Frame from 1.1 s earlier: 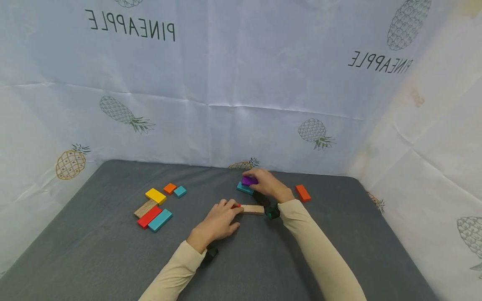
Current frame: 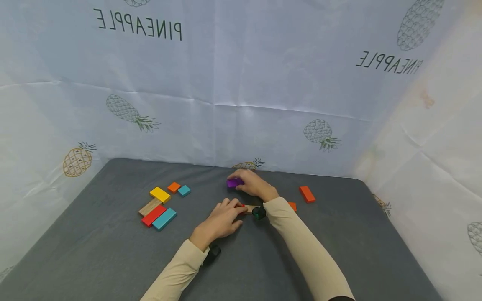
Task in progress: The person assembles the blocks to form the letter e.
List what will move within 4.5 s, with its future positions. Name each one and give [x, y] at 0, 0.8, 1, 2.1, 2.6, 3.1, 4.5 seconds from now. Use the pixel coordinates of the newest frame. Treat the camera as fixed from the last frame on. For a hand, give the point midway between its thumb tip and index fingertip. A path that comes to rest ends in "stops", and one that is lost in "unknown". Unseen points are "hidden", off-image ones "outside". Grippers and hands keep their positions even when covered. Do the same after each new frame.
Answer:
right hand: [231, 185] [232, 188] [233, 187] [238, 185] [236, 186] [247, 182] [283, 186]

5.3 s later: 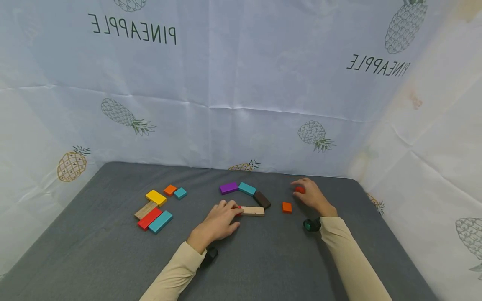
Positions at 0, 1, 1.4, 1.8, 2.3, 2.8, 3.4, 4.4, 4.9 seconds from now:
long orange block: [301, 192] [296, 191] [289, 187] [281, 185] [268, 182] [251, 183] [235, 185] [217, 195] [213, 199]
right hand: [294, 190] [293, 191] [286, 188] [278, 184] [264, 181] [246, 184] [231, 189] [213, 198] [214, 194]

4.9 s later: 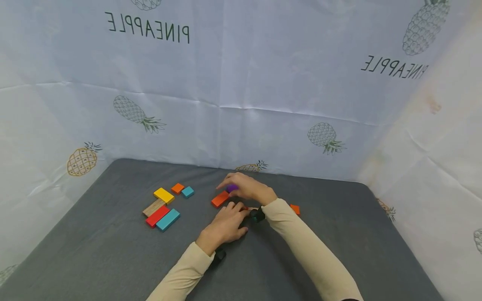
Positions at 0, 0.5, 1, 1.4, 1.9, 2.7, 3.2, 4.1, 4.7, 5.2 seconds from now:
left hand: [249, 225] [250, 224] [250, 225] [249, 224] [250, 224] [250, 223] [247, 215] [223, 205] stops
right hand: [222, 194] [238, 190] [248, 190] [261, 193] [270, 200] [266, 205] unknown

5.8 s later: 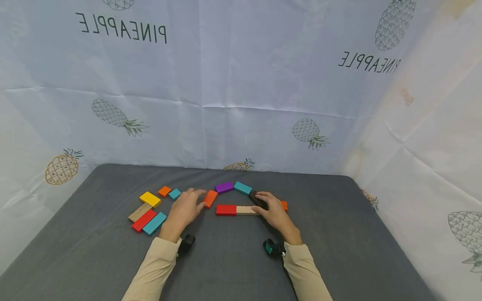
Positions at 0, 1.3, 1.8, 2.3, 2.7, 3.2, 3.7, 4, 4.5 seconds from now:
long teal block: [154, 223] [154, 223] [154, 223] [162, 223] [167, 223] [176, 221] [185, 219] [189, 219] [195, 220]
left hand: [204, 201] [173, 209] [160, 224] unknown

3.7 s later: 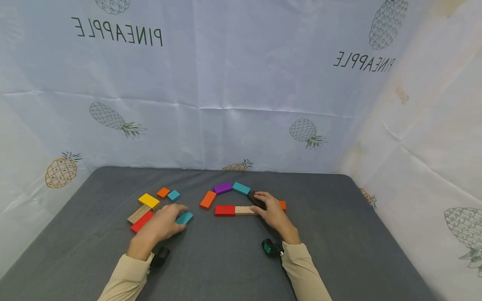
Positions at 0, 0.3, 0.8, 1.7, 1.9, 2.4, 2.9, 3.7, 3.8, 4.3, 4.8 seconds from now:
long teal block: [183, 220] [187, 220] [193, 221] [200, 218] stops
left hand: [185, 221] [189, 223] [193, 225] [199, 223] [200, 222] [202, 218] stops

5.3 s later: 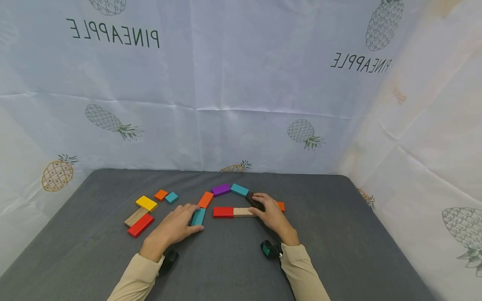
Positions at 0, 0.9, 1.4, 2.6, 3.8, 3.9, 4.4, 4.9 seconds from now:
small orange square block: [281, 207] [281, 207] [281, 207] [277, 209] [260, 209] stops

